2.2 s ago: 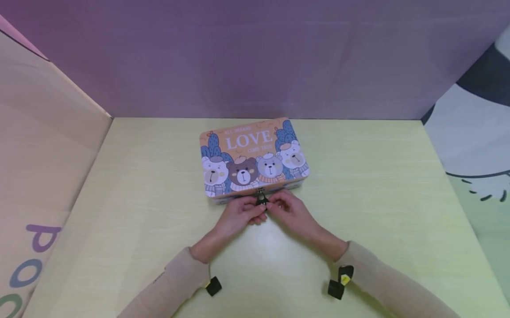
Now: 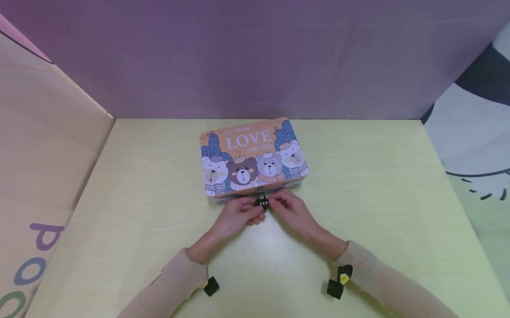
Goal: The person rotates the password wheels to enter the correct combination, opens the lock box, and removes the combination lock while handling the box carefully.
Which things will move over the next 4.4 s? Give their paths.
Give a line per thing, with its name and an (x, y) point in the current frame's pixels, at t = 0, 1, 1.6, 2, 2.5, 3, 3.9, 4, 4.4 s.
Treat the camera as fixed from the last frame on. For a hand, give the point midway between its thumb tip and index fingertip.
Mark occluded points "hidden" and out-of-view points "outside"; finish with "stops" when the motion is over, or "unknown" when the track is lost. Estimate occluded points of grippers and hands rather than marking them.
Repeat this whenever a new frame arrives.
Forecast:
left hand: (263, 208) (259, 203) (257, 203) stops
right hand: (269, 202) (265, 203) (265, 203) (266, 198) (266, 198) (266, 198) (258, 202) stops

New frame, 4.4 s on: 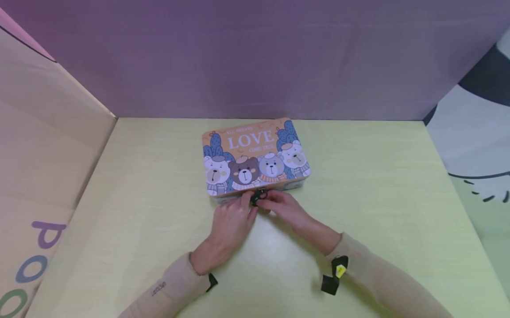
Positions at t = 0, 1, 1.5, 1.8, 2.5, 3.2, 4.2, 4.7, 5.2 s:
small black combination padlock: (256, 199) (257, 200) (257, 201) (258, 201) (258, 201) (260, 202) (265, 203) (270, 203) (276, 202)
left hand: (256, 201) (257, 201) (257, 202) (257, 202) (258, 203) (260, 204) (265, 204) (270, 205) (276, 204)
right hand: (259, 202) (266, 196) (267, 197) (267, 197) (268, 197) (269, 200) (275, 201) (280, 201) (286, 201)

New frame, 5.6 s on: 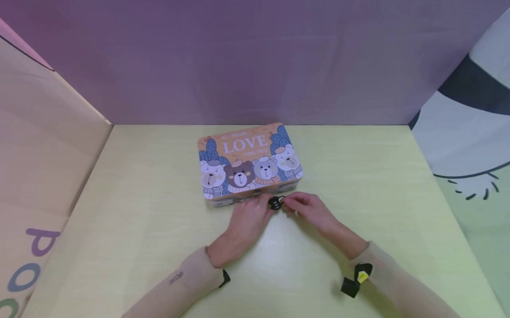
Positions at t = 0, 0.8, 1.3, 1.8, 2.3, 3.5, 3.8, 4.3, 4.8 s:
small black combination padlock: (275, 203) (285, 203) (287, 203) (292, 203) (294, 202) (297, 202) stops
left hand: (275, 204) (283, 204) (286, 205) (289, 207) (292, 207) stops
right hand: (285, 201) (292, 198) (294, 197) (298, 196) stops

